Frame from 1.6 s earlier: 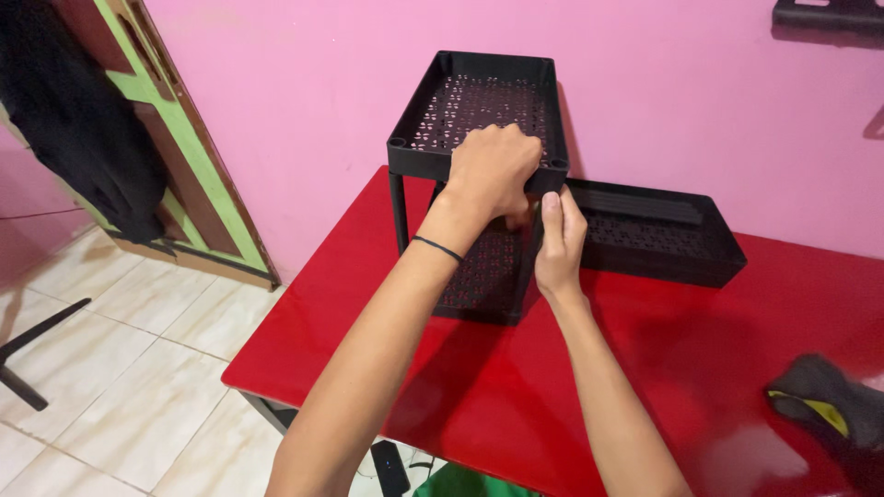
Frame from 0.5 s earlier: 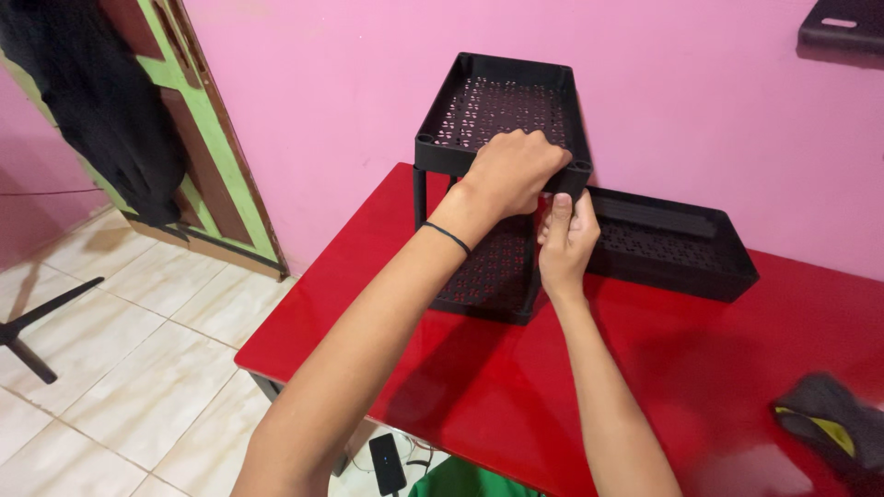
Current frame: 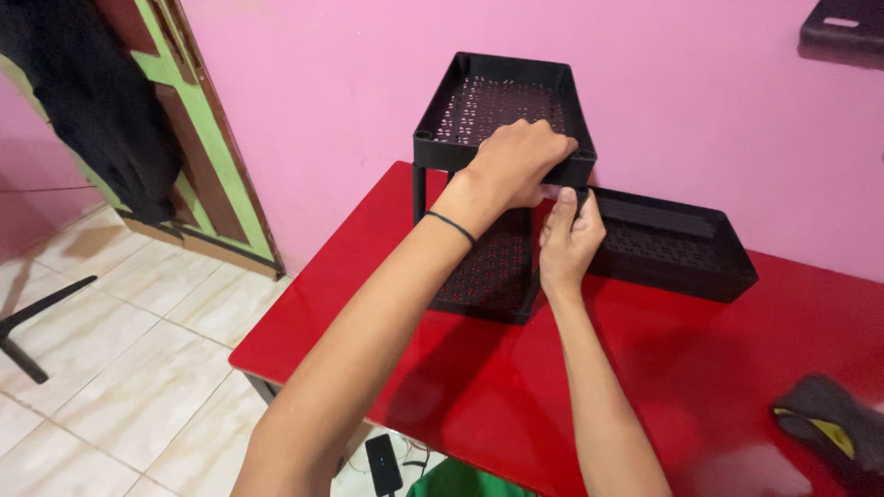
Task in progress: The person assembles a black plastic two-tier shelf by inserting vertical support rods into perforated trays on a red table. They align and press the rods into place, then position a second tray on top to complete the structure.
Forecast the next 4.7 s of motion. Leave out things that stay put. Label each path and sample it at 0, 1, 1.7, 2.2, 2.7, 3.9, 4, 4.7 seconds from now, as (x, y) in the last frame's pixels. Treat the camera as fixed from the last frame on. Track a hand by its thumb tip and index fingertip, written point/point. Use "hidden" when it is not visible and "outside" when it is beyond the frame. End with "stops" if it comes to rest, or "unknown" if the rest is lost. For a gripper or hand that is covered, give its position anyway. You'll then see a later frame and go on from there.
black perforated tray: (507, 115) (505, 113) (503, 111) (493, 106) (496, 107) (544, 99) (556, 102) (615, 185)
black tray with four upright rods: (492, 264) (493, 262) (492, 262) (484, 256) (485, 258) (481, 269) (479, 269) (472, 247)
left hand: (545, 185)/(561, 155) (551, 187)/(553, 152) (545, 176)/(555, 148) (519, 153)/(553, 126) (527, 154)/(554, 133) (545, 171)/(565, 156) (547, 179)/(569, 162) (553, 275)/(563, 274)
right hand: (568, 189)/(552, 199) (562, 187)/(551, 198) (563, 188)/(551, 195) (563, 190)/(553, 204) (559, 190)/(550, 202) (542, 201)/(539, 192) (538, 203)/(539, 187) (772, 252)/(696, 200)

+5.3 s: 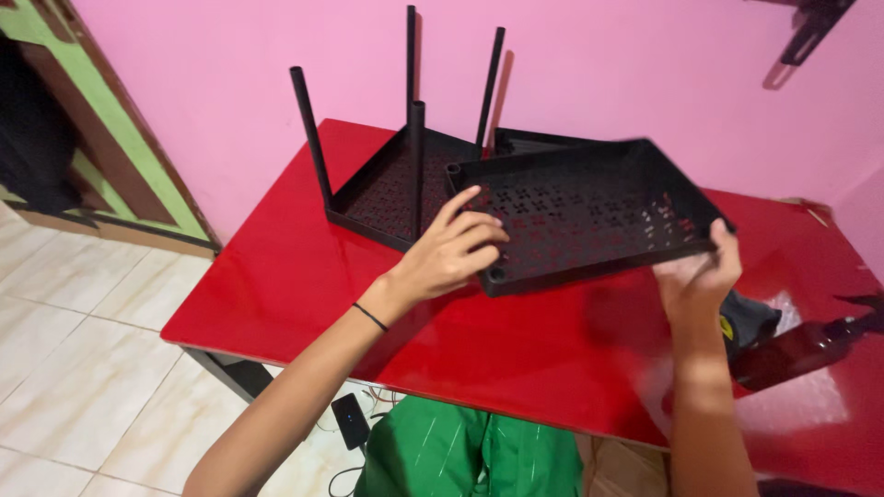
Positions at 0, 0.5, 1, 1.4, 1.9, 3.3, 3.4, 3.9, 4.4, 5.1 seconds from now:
black perforated tray: (580, 213) (589, 268) (575, 269) (570, 268) (561, 266) (570, 270) (571, 266) (564, 270) (563, 258) (559, 257)
left hand: (486, 258)/(487, 257) (493, 287)/(499, 256) (469, 271)/(481, 235) (459, 274)/(475, 237) (469, 254)/(465, 226) (501, 219)/(501, 188) (500, 215)/(499, 187) (491, 212)/(482, 186) (502, 220)/(486, 183) (486, 193)/(471, 178)
right hand: (721, 223)/(687, 191) (703, 313)/(718, 298) (678, 308)/(693, 305) (662, 306)/(683, 306) (650, 310)/(674, 307) (661, 303)/(690, 283) (665, 297)/(693, 277) (663, 222)/(681, 209) (672, 202)/(667, 195) (636, 214)/(641, 196)

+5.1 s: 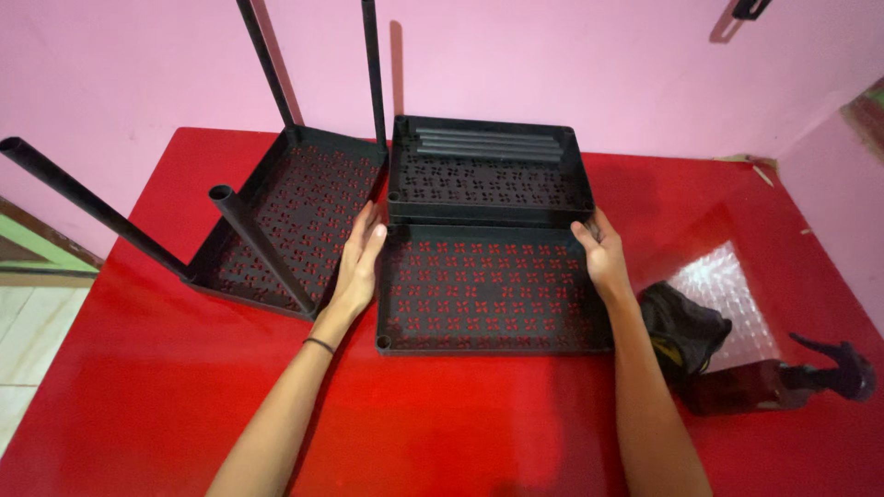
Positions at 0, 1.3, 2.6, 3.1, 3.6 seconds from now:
left hand: (386, 229)/(372, 201) (395, 199)/(392, 205) (385, 203)/(392, 196) (391, 201)/(393, 203) (392, 200)/(392, 202)
right hand: (574, 223)/(580, 198) (580, 222)/(583, 204) (595, 213)/(590, 212) stops

